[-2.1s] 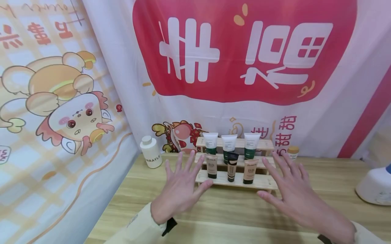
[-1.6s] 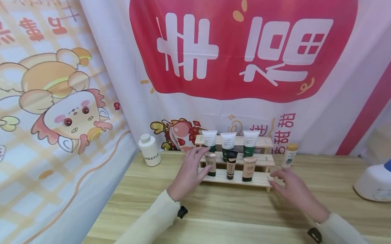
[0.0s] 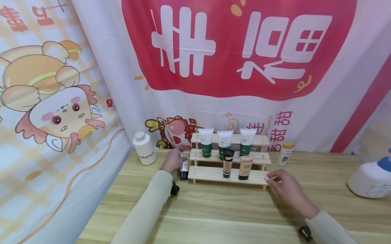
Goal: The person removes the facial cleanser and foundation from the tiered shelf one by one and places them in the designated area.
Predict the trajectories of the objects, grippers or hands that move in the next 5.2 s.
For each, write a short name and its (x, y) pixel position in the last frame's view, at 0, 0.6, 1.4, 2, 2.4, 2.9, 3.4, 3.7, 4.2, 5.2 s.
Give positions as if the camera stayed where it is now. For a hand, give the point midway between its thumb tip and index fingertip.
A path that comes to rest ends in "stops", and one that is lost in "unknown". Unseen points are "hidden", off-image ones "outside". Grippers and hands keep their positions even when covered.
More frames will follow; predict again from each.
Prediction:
black and beige foundation tube: (228, 163) (228, 163) (228, 163) (225, 164) (189, 159) (173, 164) (174, 167) stops
left hand: (184, 152) (183, 155) (220, 154) (222, 155) (187, 145) (169, 149) (172, 157) (172, 157) (172, 157) (228, 152)

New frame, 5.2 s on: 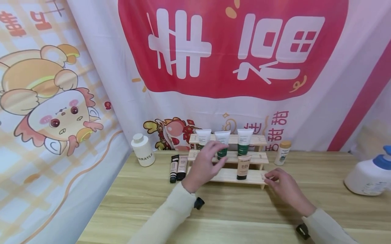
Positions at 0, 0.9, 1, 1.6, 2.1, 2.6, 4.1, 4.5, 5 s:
beige BB cream tube: (243, 167) (244, 168) (244, 167) (214, 163) (165, 163) (162, 170) hidden (163, 167) (163, 167)
left hand: (225, 152) (241, 162) (241, 162) (210, 155) (162, 151) (158, 161) (182, 141) (196, 137) (196, 138)

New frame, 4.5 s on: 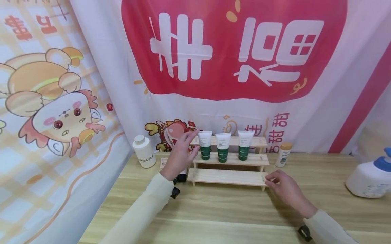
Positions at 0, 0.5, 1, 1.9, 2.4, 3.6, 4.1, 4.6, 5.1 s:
white and green cleanser tube: (205, 145) (205, 145) (204, 146) (182, 177) (178, 206) stops
white and green cleanser tube: (223, 148) (223, 148) (223, 148) (223, 148) (223, 148) (223, 148) (223, 148) (223, 147) (215, 149)
left hand: (197, 138) (197, 139) (197, 139) (178, 162) (175, 187) (187, 166) (213, 141) (218, 140) (210, 141)

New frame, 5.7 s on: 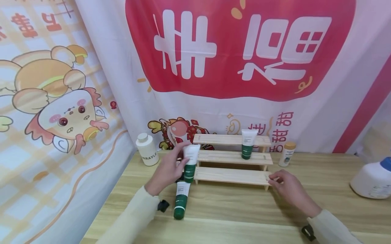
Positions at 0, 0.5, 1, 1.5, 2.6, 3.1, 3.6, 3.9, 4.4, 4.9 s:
white and green cleanser tube: (191, 163) (164, 198) (163, 201) (166, 199) hidden (167, 197) stops
white and green cleanser tube: (248, 144) (248, 144) (248, 144) (248, 144) (248, 144) (248, 144) (248, 145) (245, 147) (218, 146) (182, 154)
left hand: (187, 151) (161, 180) (163, 187) (165, 191) (217, 147) (247, 136) (247, 136) (244, 138) (217, 137) (179, 145)

